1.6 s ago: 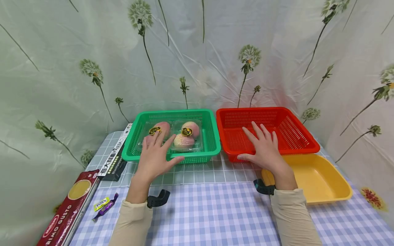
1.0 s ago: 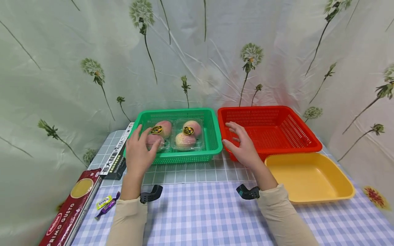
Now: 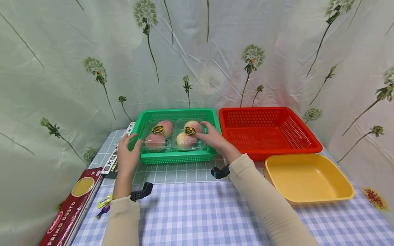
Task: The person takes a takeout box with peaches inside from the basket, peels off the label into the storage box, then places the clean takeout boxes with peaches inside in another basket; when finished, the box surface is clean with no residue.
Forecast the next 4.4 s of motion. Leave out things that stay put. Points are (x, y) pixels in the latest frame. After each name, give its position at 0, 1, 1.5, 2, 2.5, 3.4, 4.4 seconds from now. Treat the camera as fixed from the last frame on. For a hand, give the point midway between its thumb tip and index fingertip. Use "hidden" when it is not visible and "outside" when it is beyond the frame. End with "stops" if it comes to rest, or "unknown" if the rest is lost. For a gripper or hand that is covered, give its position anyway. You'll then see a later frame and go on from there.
clear box of yellow-pink peaches: (190, 135) (189, 133) (189, 132) (191, 134) (191, 132) (201, 145) (211, 180)
black and yellow label: (190, 131) (188, 128) (185, 129) (188, 128) (191, 125) (208, 138) (215, 174)
left hand: (134, 137) (133, 139) (133, 139) (133, 139) (132, 140) (134, 130) (188, 153)
right hand: (196, 129) (194, 128) (191, 126) (194, 125) (200, 122) (220, 134) (223, 161)

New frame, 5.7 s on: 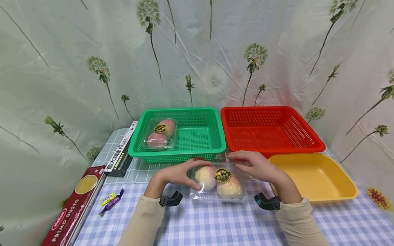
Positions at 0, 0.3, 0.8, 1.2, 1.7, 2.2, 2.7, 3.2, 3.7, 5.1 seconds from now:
black and yellow label: (222, 176) (222, 176) (222, 176) (222, 176) (224, 173) (224, 172) (229, 170) (253, 154) (276, 156) (282, 172)
right hand: (230, 166) (230, 168) (230, 164) (226, 168) (220, 169) (220, 168) (224, 164) (249, 152) (273, 155) (286, 167)

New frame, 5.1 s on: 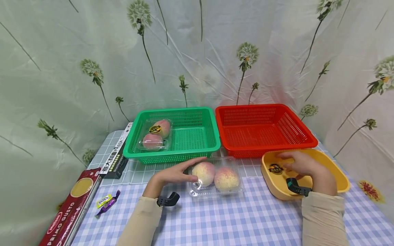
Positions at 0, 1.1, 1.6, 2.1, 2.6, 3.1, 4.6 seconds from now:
clear box of yellow-pink peaches: (215, 178) (217, 177) (219, 182) (220, 182) (222, 176) (238, 148) (253, 132)
left hand: (201, 170) (202, 162) (204, 167) (207, 166) (204, 157) (216, 137) (244, 131)
right hand: (279, 163) (302, 133) (299, 136) (298, 139) stops

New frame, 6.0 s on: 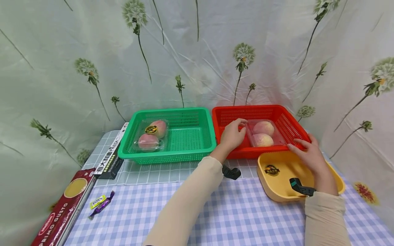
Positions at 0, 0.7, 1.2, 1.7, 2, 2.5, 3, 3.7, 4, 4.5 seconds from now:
left hand: (246, 125) (213, 136) (170, 134) (140, 133) (124, 135) (123, 138) stops
right hand: (292, 142) (292, 142) (292, 142) (291, 138) (275, 133) (217, 139) (178, 143) (160, 137) (161, 134) (165, 133)

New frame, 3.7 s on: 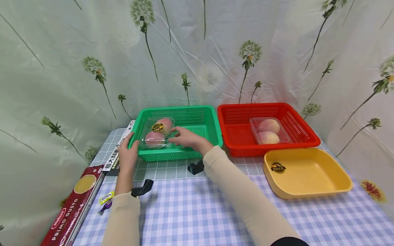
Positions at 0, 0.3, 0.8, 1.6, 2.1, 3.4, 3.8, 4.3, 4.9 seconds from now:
clear box of pink peaches: (159, 133) (159, 133) (163, 133) (176, 132) (181, 130) (201, 166) (206, 178) (211, 177) (213, 176)
black and yellow label: (158, 127) (157, 127) (161, 128) (171, 130) (180, 123) (206, 159) (207, 173) (211, 172) (213, 169)
left hand: (131, 136) (130, 136) (130, 137) (131, 137) (131, 137) (155, 129) (173, 139) (190, 158) (197, 171)
right hand: (167, 135) (167, 132) (171, 131) (180, 129) (193, 124) (219, 153) (220, 163) (221, 160) (220, 158)

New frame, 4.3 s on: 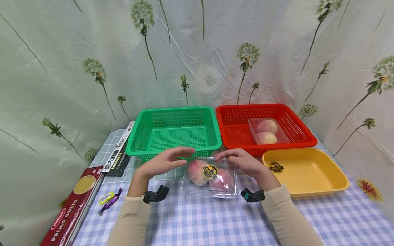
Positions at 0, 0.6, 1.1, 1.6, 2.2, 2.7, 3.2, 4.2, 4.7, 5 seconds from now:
black and yellow label: (210, 172) (212, 168) (212, 169) (212, 169) (212, 168) (212, 169) (212, 170) (217, 163) (250, 146) (266, 143)
left hand: (189, 158) (196, 171) stops
right hand: (220, 160) (219, 158) (221, 156) (208, 169) (208, 172) (207, 168) (210, 167) (216, 157) (248, 140) (264, 138)

